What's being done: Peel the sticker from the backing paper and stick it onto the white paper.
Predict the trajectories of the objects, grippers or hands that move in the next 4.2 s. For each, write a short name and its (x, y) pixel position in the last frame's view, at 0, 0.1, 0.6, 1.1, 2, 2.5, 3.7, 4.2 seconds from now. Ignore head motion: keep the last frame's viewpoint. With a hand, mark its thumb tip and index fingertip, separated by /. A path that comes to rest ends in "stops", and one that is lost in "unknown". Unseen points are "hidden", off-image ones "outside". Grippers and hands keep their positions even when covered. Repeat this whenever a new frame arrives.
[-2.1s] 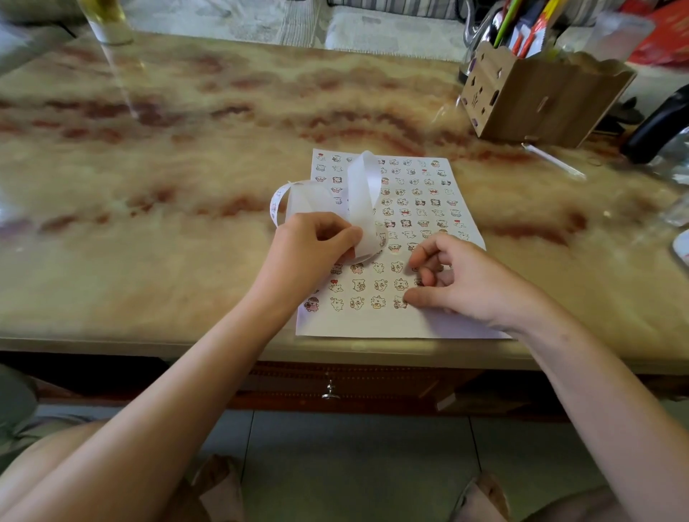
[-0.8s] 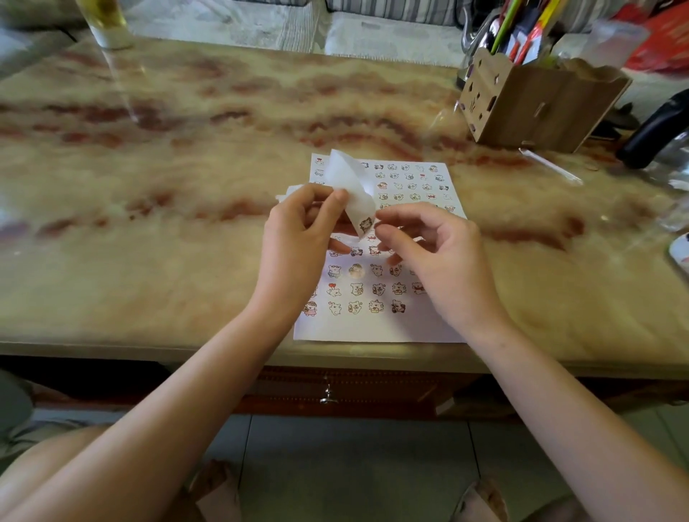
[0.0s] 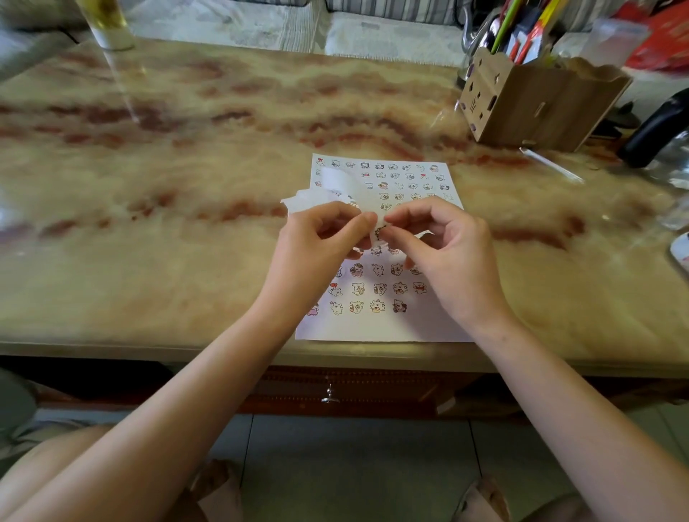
white sticker backing strip: (339, 196) (339, 196) (338, 199) (343, 202) (345, 204) (345, 204) (345, 206) (355, 197)
square dark-framed cartoon sticker: (378, 232) (378, 235) (378, 243) (407, 264) (421, 305) stops
left hand: (370, 215)/(374, 227) (368, 217)/(375, 229) (366, 221)/(374, 236) (362, 221)/(367, 238) (362, 228)/(368, 244) (362, 228)/(366, 246) (362, 230)/(366, 248) (357, 209)/(362, 226)
right hand: (379, 230)/(384, 221) (379, 234)/(382, 224) (380, 238)/(384, 237) (405, 263)/(408, 259) (413, 298)/(417, 300) (412, 298)/(418, 301) (416, 295)/(430, 284) (423, 260)/(427, 259)

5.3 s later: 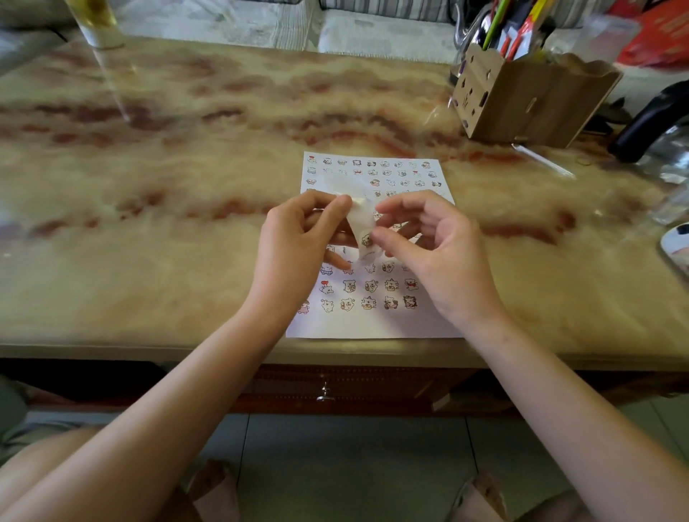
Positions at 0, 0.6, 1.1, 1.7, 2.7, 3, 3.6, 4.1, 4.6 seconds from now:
white sticker backing strip: (356, 210) (349, 194) (350, 196) stops
small cartoon animal sticker: (367, 240) (377, 229) (379, 233) (374, 240) (430, 299) stops
left hand: (344, 200)/(354, 211) (369, 222)/(372, 223) (371, 224)/(376, 228) (362, 219)/(366, 227) (354, 219)/(361, 226) stops
right hand: (371, 229)/(377, 210) (380, 221)/(382, 212) (383, 224)/(381, 219) (380, 235)/(385, 235) (424, 293)/(426, 296) (424, 294)/(427, 296) (421, 294)/(427, 297) (419, 295)/(437, 276) (422, 289)/(439, 279)

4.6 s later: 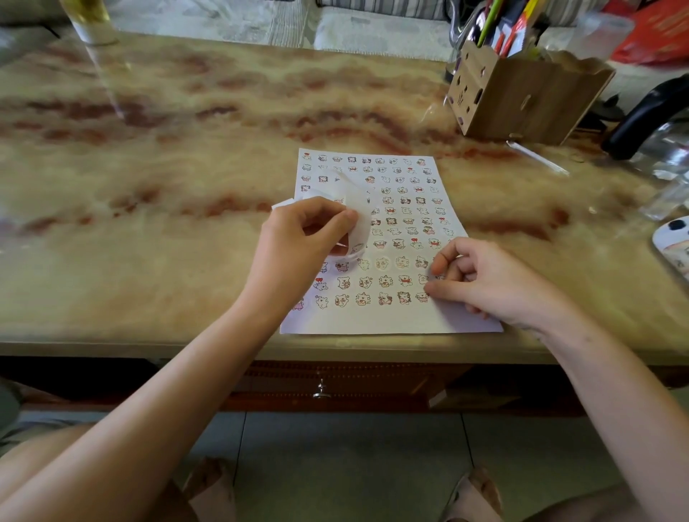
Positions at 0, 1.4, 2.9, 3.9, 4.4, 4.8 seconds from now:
round cartoon animal sticker: hidden (364, 230) (372, 237) (444, 294) stops
left hand: (347, 215)/(354, 222) (346, 195)/(353, 197) (359, 213)/(365, 228) (360, 221)/(365, 233) stops
right hand: (417, 285)/(434, 275) (362, 228)/(371, 219) (377, 234)/(382, 232) (440, 285)/(443, 290) (439, 286)/(441, 291) (432, 288)/(441, 291)

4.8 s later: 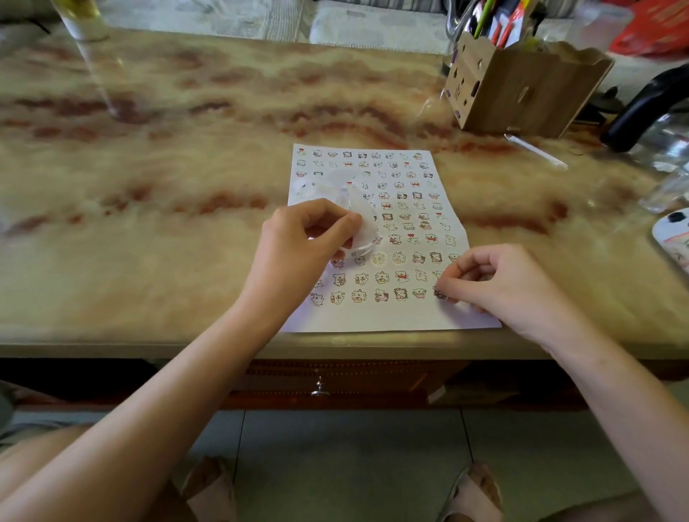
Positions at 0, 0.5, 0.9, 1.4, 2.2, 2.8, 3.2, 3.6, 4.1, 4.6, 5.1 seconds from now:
cartoon sticker with red heart: hidden hidden hidden hidden (363, 224) (366, 230) (369, 238) (424, 230) (469, 283) (463, 289) (462, 291)
left hand: (353, 217)/(359, 229) (353, 219)/(359, 231) (354, 219)/(360, 231) (342, 198)/(353, 207) (356, 211)/(360, 222) (359, 214)/(362, 226) (355, 211)/(358, 226) (353, 214)/(357, 229) (356, 216)/(360, 230) stops
right hand: (429, 284)/(438, 287) (438, 285)/(446, 278) (434, 285)/(448, 279) (411, 231)/(417, 229) (370, 219)/(370, 209) (372, 225)/(376, 221) (377, 227)/(382, 228) (428, 226)/(431, 227) (465, 277)/(471, 280) (456, 280)/(463, 288) (455, 282)/(459, 287)

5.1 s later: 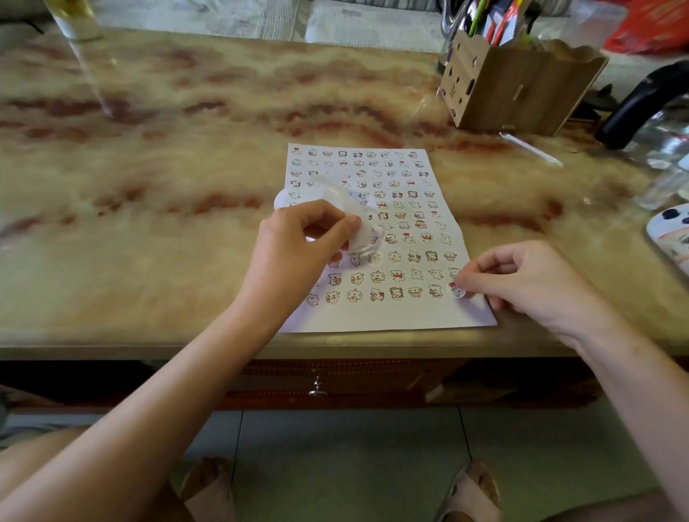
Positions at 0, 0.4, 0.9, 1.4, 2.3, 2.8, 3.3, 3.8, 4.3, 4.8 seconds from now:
white sticker backing strip: (336, 198) (336, 199) (333, 200) (331, 201) (347, 193) (351, 196) (341, 193) stops
left hand: (351, 218)/(353, 231) (351, 219)/(353, 231) (350, 224)/(352, 235) (350, 225)/(351, 237) (346, 198)/(352, 203) (347, 192)/(355, 207) (361, 213)/(366, 226) (363, 213)/(367, 229) (361, 213)/(366, 228) (354, 211)/(359, 229)
right hand: (451, 280)/(454, 285) (449, 281)/(454, 285) (449, 281)/(462, 280) (448, 285)/(461, 279) (377, 220)/(380, 207) (371, 225)/(372, 215) (372, 227)/(374, 219) (372, 226)/(376, 218) (372, 224)/(374, 218) (379, 226)/(381, 226)

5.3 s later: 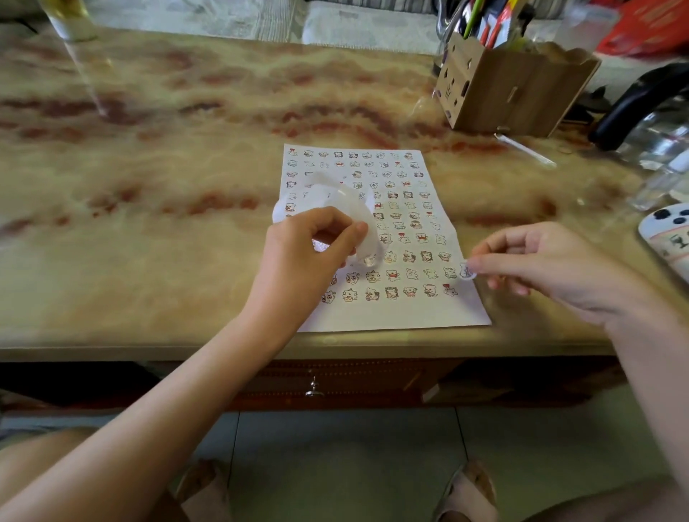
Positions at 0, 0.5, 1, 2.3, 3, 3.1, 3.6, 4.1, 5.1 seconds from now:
white sticker backing strip: (336, 203) (336, 209) (334, 209) (335, 210) (333, 209) (333, 210) (333, 209) (326, 187) (310, 180)
round white cartoon sticker: (467, 270) (468, 286) (469, 287) (468, 289) (466, 290) (466, 290) (466, 290) hidden hidden
small outlined cartoon sticker: hidden hidden hidden hidden hidden hidden hidden (356, 233) (348, 220)
left hand: (359, 225)/(359, 239) (361, 233)/(362, 242) (359, 233)/(358, 243) (357, 233)/(357, 245) (358, 235)/(356, 245) (357, 234)/(356, 245) (358, 233)/(357, 245) (339, 201)/(345, 218) (341, 204)/(345, 214)
right hand: (463, 269)/(466, 270) (466, 281)/(469, 282) (463, 283)/(470, 284) (457, 288)/(467, 282) (462, 275)/(477, 272) (456, 280)/(476, 274) (460, 290)/(475, 273) (393, 220)/(396, 217) (352, 214)/(353, 208)

